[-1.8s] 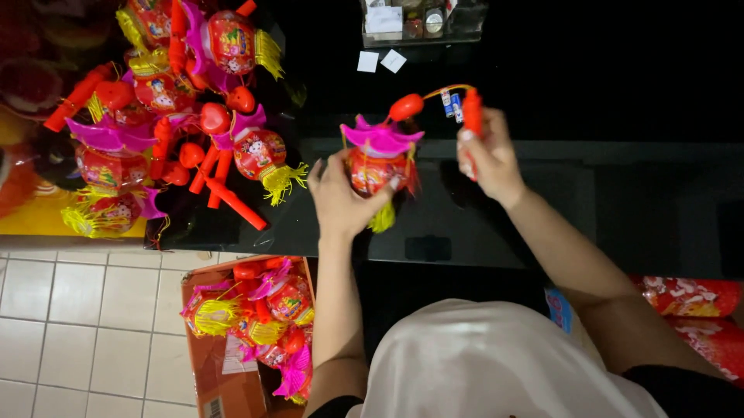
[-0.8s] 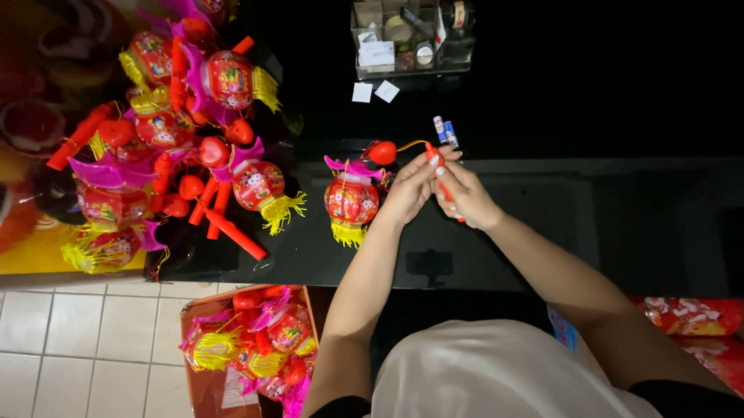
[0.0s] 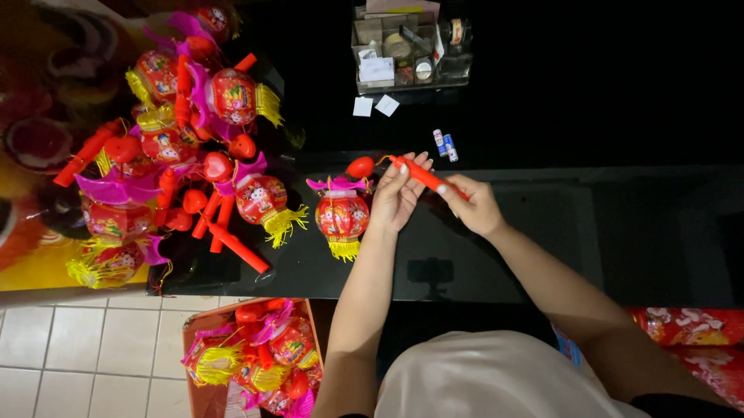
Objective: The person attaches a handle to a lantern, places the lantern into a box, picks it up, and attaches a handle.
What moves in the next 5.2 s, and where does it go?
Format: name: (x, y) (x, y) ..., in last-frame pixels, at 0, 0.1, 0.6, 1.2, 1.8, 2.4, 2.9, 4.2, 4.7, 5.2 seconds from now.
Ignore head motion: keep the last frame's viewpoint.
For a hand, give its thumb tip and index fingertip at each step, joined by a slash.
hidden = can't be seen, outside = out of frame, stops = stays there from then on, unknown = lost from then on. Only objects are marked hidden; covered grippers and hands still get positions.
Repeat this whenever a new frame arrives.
red tube lantern handle: (430, 180) (427, 179) (428, 177) (433, 175) (435, 175) (436, 174) (443, 164) (411, 180) (421, 188) (424, 188)
blue and white battery: (439, 143) (439, 143) (439, 143) (439, 143) (439, 143) (439, 143) (439, 143) (453, 133) (436, 150) (450, 143)
left hand: (407, 167)/(413, 153) (407, 167)/(413, 153) (406, 168)/(411, 154) (402, 165)/(406, 153) (401, 166)/(406, 153) (401, 164)/(405, 151) (400, 165)/(404, 163) (410, 168)/(405, 170) (422, 177)/(415, 184) (427, 178)/(418, 183)
right hand: (439, 188)/(436, 191) (444, 186)/(440, 199) (451, 178)/(450, 198) (449, 180)/(450, 187) (443, 184)/(450, 169) (451, 178)/(446, 173) (449, 178)/(459, 167) (447, 140)/(439, 133) (443, 152)/(434, 159) (445, 149)/(442, 137)

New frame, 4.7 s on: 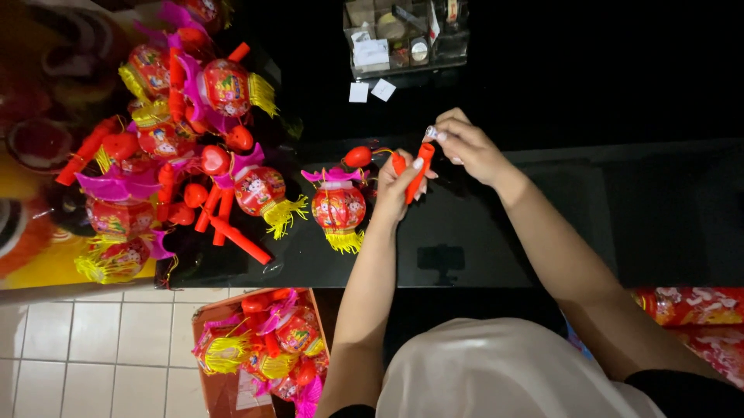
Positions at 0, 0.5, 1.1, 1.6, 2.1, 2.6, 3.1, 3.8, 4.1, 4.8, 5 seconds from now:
red tube lantern handle: (418, 173) (422, 173) (422, 173) (423, 172) (423, 170) (420, 169) (424, 173) (423, 172) (425, 173) (442, 154) (441, 158)
blue and white battery: (432, 134) (447, 126) (447, 131) (448, 130) hidden hidden hidden hidden hidden hidden hidden
blue and white battery: hidden hidden hidden hidden hidden (454, 123) (456, 121) (448, 131) (440, 140) hidden hidden
left hand: (419, 162)/(413, 169) (425, 162)/(416, 168) (426, 164)/(416, 169) (428, 163)/(417, 168) (428, 160)/(416, 166) (424, 158)/(414, 165) (429, 162)/(417, 168) (429, 163)/(417, 169) (431, 163)/(419, 168) (416, 142)/(419, 130) (415, 144)/(416, 129)
right hand: (439, 135)/(431, 142) (442, 132)/(439, 119) (446, 130)/(444, 122) (449, 130)/(446, 124) (438, 137)/(429, 116) (450, 136)/(445, 101) (454, 121)/(457, 105) (447, 136)/(457, 106) (433, 145)/(428, 128) (440, 163)/(435, 150) (434, 164)/(435, 148)

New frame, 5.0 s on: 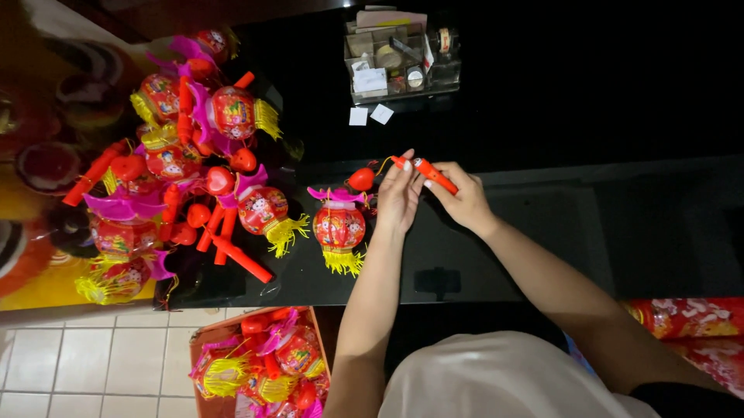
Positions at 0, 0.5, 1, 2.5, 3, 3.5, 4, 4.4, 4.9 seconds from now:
red tube lantern handle: (436, 176) (433, 178) (432, 186) (431, 184) (435, 197) (432, 195) (439, 198) stops
left hand: (411, 164)/(412, 150) (418, 166)/(414, 157) (415, 166)/(421, 157) (417, 176)/(419, 163) (418, 179)/(423, 167) (417, 177)/(421, 169) (420, 175)/(424, 167) stops
right hand: (430, 183)/(430, 167) (427, 185)/(430, 172) (428, 193)/(433, 180) (427, 192)/(426, 181) (435, 179)/(425, 189) (428, 186)/(422, 187) (435, 181)/(427, 199) stops

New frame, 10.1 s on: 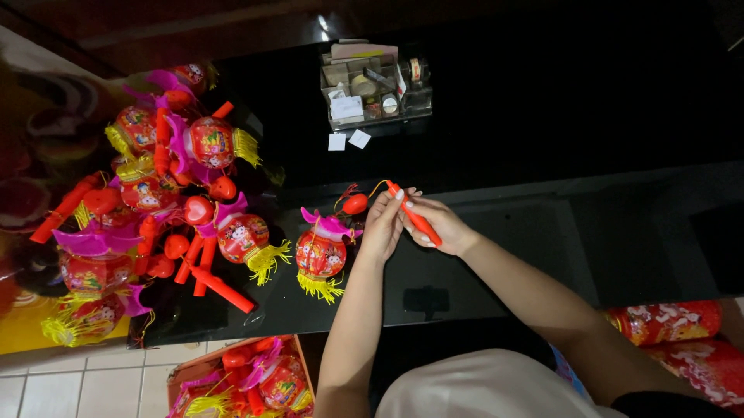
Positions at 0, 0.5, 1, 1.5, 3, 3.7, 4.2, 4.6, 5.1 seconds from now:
red lantern with pink top and yellow tassel: (321, 252) (321, 252) (321, 252) (321, 252) (321, 252) (369, 215) (389, 219) (399, 224) (415, 240)
red tube lantern handle: (418, 218) (418, 220) (420, 220) (418, 219) (422, 208) (429, 196) (422, 204) (420, 202) (448, 221)
left hand: (401, 194)/(404, 192) (401, 194)/(404, 193) (402, 194)/(406, 192) (400, 194)/(403, 191) (425, 232)/(400, 208) (357, 210)/(360, 201) (375, 225)/(383, 210) (402, 249)/(390, 209) (413, 255)/(425, 268)
right hand: (408, 205)/(399, 209) (408, 204)/(397, 209) (410, 202)/(402, 212) (408, 204)/(401, 212) (412, 193)/(402, 196) (424, 182)/(411, 183) (419, 194)/(408, 189) (423, 213)/(423, 206) (448, 240)/(438, 228)

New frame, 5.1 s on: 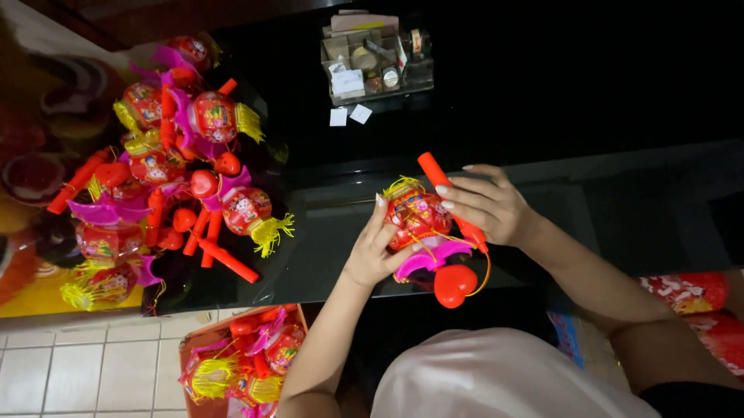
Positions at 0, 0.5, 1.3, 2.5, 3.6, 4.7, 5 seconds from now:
red lantern with pink top and yellow tassel: (418, 221) (411, 225) (413, 203) (409, 216) (325, 201) stops
red tube lantern handle: (451, 200) (451, 194) (460, 182) (462, 201) (444, 182) (426, 177) (431, 177)
left hand: (417, 237)/(428, 249) (390, 245)/(400, 210) (388, 210)/(401, 201) (418, 257)/(394, 189) (426, 174)/(409, 166) (413, 171)/(416, 156) (412, 169)/(413, 154)
right hand: (450, 219)/(440, 207) (457, 183)/(440, 169) (469, 168)/(444, 160) (468, 243)/(457, 227) (444, 165)/(432, 179) (436, 182)/(431, 193) (435, 182)/(433, 175)

